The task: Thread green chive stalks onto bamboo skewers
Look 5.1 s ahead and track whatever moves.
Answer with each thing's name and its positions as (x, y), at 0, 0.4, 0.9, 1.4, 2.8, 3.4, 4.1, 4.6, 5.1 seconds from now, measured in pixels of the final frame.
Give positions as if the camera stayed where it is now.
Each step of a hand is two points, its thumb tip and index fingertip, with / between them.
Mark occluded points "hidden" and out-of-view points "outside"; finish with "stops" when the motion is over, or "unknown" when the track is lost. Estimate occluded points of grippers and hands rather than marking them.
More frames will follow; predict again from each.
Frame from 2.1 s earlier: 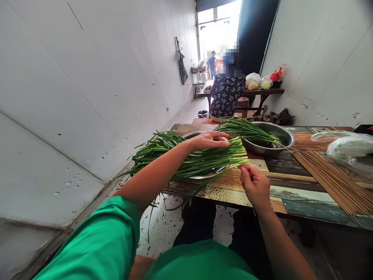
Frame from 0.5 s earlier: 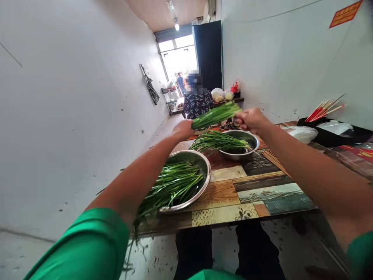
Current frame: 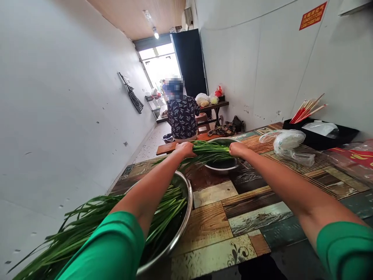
skewered bunch of chives: (207, 151) (189, 164) stops
large steel bowl: (153, 219) (153, 219) (153, 219) (153, 219) (153, 219) (153, 219) (153, 219) (149, 226) (146, 228)
large pile of loose chives: (105, 226) (105, 226) (105, 226) (105, 226) (105, 226) (105, 226) (105, 226) (109, 233) (111, 231)
single bamboo skewer: hidden hidden hidden hidden hidden hidden (249, 198) (254, 228) (254, 228)
left hand: (196, 155)/(193, 150) (211, 164)/(204, 156) outside outside outside (95, 279)/(107, 262) outside/(138, 218) (146, 238)/(157, 186) (138, 240)/(160, 189)
right hand: (230, 151)/(231, 152) (231, 156)/(233, 162) (250, 270)/(248, 260) (240, 249)/(243, 253) (293, 187)/(297, 191) unknown

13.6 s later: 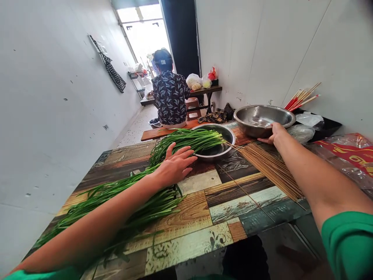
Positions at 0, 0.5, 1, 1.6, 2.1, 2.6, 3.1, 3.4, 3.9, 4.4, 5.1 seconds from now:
single bamboo skewer: (249, 196) (249, 196) (237, 187) (215, 233) (179, 274) (182, 278) outside (175, 279) (176, 279) outside (174, 277)
left hand: (191, 167)/(197, 160) (135, 234)/(141, 222) (144, 233)/(149, 226) (158, 219)/(162, 214) (159, 220)/(164, 214) (168, 225)/(170, 220) (170, 223)/(174, 214) (171, 222)/(175, 214) (171, 221)/(172, 216) (171, 221)/(173, 217) (172, 224)/(175, 221)

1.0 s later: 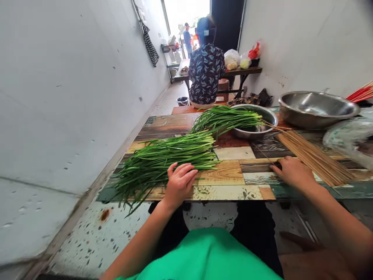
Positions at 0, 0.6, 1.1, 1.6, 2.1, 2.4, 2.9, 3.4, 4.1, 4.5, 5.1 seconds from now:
single bamboo skewer: (273, 163) (253, 187) (225, 202) (228, 205) (223, 206) (222, 205) (222, 205) (223, 205) (221, 203) (219, 195) (220, 200)
left hand: (195, 175)/(198, 172) (200, 171)/(203, 169) (203, 171)/(205, 169) (209, 176)/(209, 175) (210, 176)/(212, 172) (211, 176)/(212, 172) (210, 175)/(210, 173) (210, 175)/(210, 174) (212, 177)/(212, 177) (205, 172)/(207, 171) (207, 173)/(208, 171)
right hand: (273, 163)/(279, 165) (253, 183)/(253, 185) (229, 206)/(224, 194) (232, 211)/(227, 199) (228, 214)/(222, 199) (227, 212)/(221, 199) (228, 214)/(222, 199) (228, 214)/(222, 200) (224, 210)/(219, 198) (222, 201)/(217, 191) (224, 209)/(219, 196)

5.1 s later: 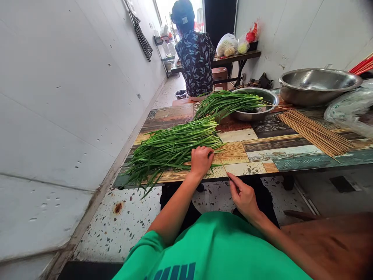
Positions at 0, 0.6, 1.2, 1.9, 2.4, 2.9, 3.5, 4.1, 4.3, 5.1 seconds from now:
left hand: (212, 154)/(213, 153) (212, 153)/(215, 153) (213, 153)/(215, 153) (217, 157)/(221, 158) (218, 153)/(219, 153) stops
right hand: (231, 183)/(226, 173) (232, 182)/(225, 173) (231, 182)/(225, 173) (229, 174)/(223, 166) (234, 183)/(229, 174) stops

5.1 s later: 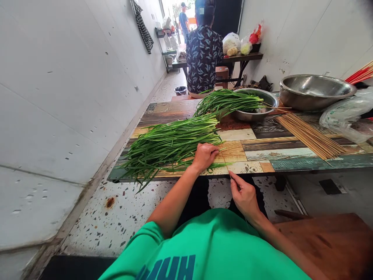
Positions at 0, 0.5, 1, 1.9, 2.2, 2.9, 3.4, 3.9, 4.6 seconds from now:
left hand: (218, 151)/(220, 151) (215, 150)/(216, 152) (211, 146)/(213, 147) (216, 145)/(216, 147) (217, 146)/(217, 148) (218, 147)/(220, 148) (221, 154)/(225, 155) (211, 145)/(211, 146) (216, 147)/(218, 146)

